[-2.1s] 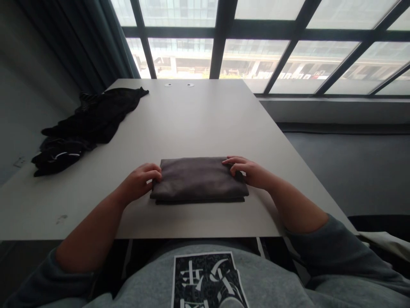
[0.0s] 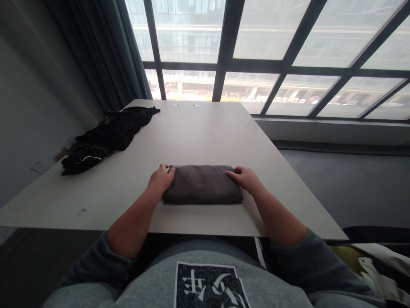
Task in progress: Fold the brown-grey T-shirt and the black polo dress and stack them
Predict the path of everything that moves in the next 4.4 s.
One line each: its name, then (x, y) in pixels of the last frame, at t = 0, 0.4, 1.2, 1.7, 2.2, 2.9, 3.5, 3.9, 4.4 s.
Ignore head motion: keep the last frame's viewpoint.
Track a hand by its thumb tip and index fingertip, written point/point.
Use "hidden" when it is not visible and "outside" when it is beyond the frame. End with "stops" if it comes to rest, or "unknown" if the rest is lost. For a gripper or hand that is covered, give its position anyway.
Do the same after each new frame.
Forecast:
folded brown-grey T-shirt: (202, 184) (201, 185) (200, 185) (200, 185) (200, 185) (201, 184) (201, 183) (201, 184) (210, 183)
left hand: (173, 168)/(167, 167) (170, 171)/(169, 169) (180, 183)/(173, 171) (171, 190)/(167, 176) (179, 202)/(185, 190) (173, 196)/(169, 191) (185, 178)/(181, 167) (171, 185)/(167, 174) (162, 190)/(163, 181)
right hand: (227, 172)/(231, 176) (231, 174)/(233, 171) (217, 185)/(223, 171) (230, 187)/(234, 175) (219, 198)/(214, 183) (219, 203)/(222, 183) (219, 181)/(227, 168) (225, 186)/(221, 173) (231, 173)/(227, 163)

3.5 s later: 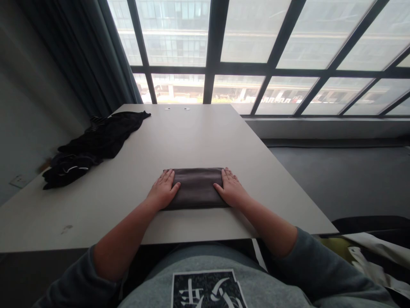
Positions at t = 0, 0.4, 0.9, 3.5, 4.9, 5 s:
folded brown-grey T-shirt: (196, 187) (195, 188) (203, 184) (229, 120) stops
black polo dress: (110, 134) (110, 134) hidden hidden (127, 133) (141, 137)
left hand: (179, 183)/(174, 173) (165, 192)/(161, 180) (156, 198)/(156, 188) (156, 191)/(160, 184) (144, 152)/(145, 146) (163, 159)/(166, 150)
right hand: (214, 184)/(221, 170) (219, 189)/(215, 176) (225, 175)/(221, 165) (234, 135)/(234, 134) (205, 177)/(199, 172) (202, 176)/(197, 165)

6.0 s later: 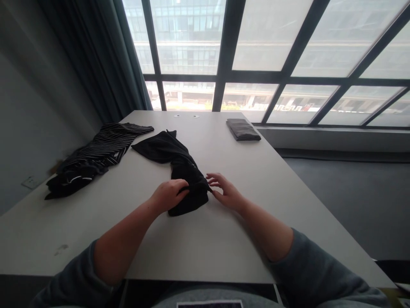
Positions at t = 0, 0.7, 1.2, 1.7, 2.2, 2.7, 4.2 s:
left hand: (187, 189)/(188, 189) (187, 185)/(184, 189) (193, 187)/(191, 190) (187, 180)/(186, 185) (190, 183)/(187, 184) (192, 193)/(185, 184) (184, 182)/(188, 180)
right hand: (213, 191)/(206, 176) (208, 182)/(205, 182) (202, 186)/(203, 184) (206, 183)/(206, 182) (204, 189)/(199, 180) (208, 184)/(204, 181) (206, 182)/(203, 183)

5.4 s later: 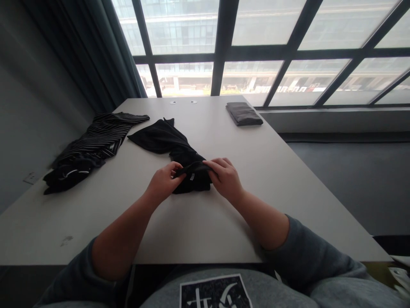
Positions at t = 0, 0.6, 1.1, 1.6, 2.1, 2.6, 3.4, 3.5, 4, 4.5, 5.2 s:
left hand: (186, 175)/(183, 171) (181, 172)/(184, 171) (180, 183)/(183, 164) (186, 183)/(187, 175) (189, 189)/(186, 189) (179, 171)/(176, 166) (184, 175)/(187, 170) (189, 177)/(190, 173) (174, 174)/(179, 170) (183, 175)/(188, 167) (186, 177)/(185, 170)
right hand: (209, 168)/(201, 162) (215, 163)/(207, 157) (217, 162)/(210, 157) (201, 175)/(195, 172) (209, 174)/(207, 174) (221, 165)/(221, 166) (209, 171)/(208, 171) (208, 172)/(208, 171) (213, 170)/(210, 170) (215, 168)/(211, 165) (216, 166)/(213, 165)

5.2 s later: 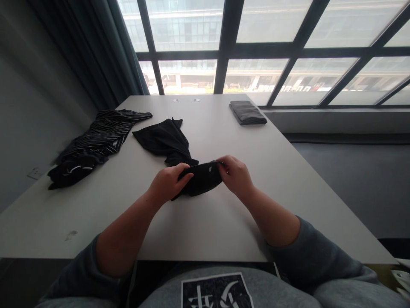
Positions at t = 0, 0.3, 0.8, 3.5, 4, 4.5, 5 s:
black polo dress: (179, 153) (180, 153) (180, 154) (242, 85) (193, 161) (198, 179) (198, 180)
left hand: (190, 175)/(189, 168) (178, 166)/(182, 163) (173, 167)/(177, 165) unknown
right hand: (220, 164)/(217, 164) (219, 167)/(214, 166) (219, 181)/(207, 184) unknown

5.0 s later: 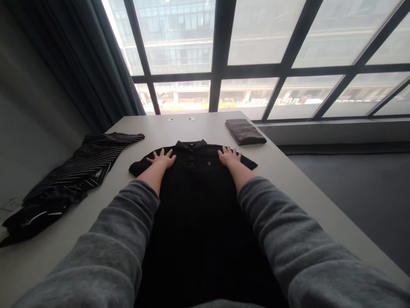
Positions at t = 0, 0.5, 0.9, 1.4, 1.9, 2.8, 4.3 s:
black polo dress: (195, 210) (198, 205) (199, 203) (194, 202) (188, 203) (192, 207) (194, 218)
left hand: (176, 154)/(171, 149) (181, 150)/(174, 145) (184, 149)/(178, 145) (167, 148)/(162, 145) (150, 152)/(149, 150) (139, 172)/(138, 164) (176, 220)/(179, 205)
right hand: (219, 150)/(223, 146) (212, 150)/(217, 145) (203, 148)/(206, 142) (207, 145)/(213, 140) (207, 146)/(213, 141) (238, 161)/(239, 154) (227, 208)/(223, 189)

